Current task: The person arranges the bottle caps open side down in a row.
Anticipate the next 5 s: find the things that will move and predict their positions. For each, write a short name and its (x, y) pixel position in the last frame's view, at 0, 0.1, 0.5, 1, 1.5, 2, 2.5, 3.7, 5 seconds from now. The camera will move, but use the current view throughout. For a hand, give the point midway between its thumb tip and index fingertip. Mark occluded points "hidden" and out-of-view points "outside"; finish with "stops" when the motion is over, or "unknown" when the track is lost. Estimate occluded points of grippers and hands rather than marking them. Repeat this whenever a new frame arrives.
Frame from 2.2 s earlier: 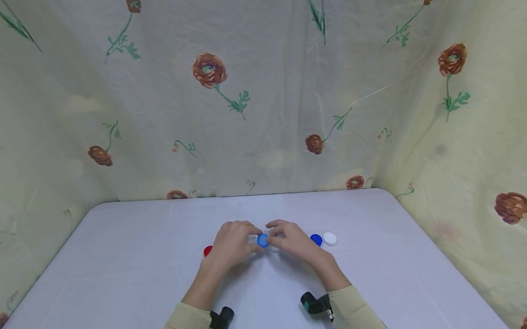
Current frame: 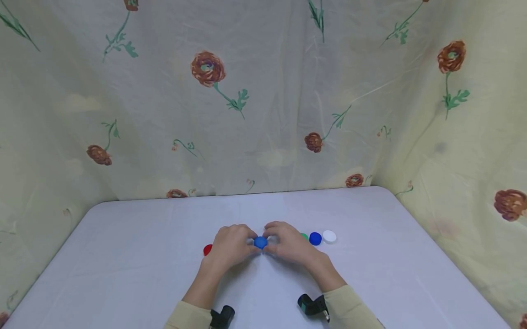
left hand: (265, 238) (265, 238) (264, 239) (264, 240) (264, 239) (263, 239) (259, 241) (249, 243) (247, 242)
right hand: (269, 238) (270, 238) (269, 237) (269, 238) (269, 237) (267, 236) (265, 237) (258, 239) (250, 241)

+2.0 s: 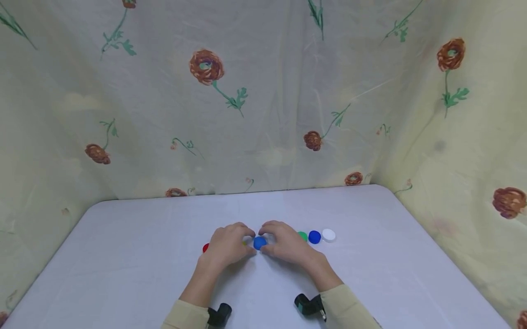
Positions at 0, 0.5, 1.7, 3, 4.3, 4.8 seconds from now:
left hand: (262, 238) (258, 239) (248, 242) (246, 241) (250, 236) (250, 234)
right hand: (266, 235) (265, 235) (257, 238) (250, 240) (252, 235) (253, 233)

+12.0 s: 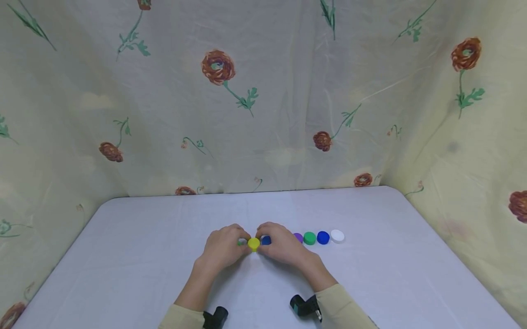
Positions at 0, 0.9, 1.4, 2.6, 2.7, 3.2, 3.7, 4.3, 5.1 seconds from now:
left hand: (257, 239) (258, 239) (257, 239) (253, 241) (251, 241) (248, 242) (243, 242) stops
right hand: (262, 238) (263, 238) (262, 239) (258, 238) (258, 238) (256, 238) (252, 239) (248, 239) (246, 241)

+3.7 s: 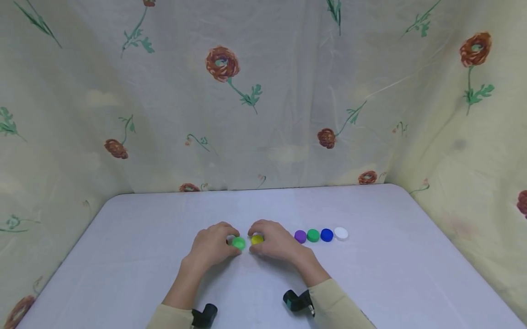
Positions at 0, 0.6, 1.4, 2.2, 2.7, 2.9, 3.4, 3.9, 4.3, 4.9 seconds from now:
light green bottle cap: (239, 243) (238, 243) (238, 242) (240, 242) (240, 239) (241, 236) stops

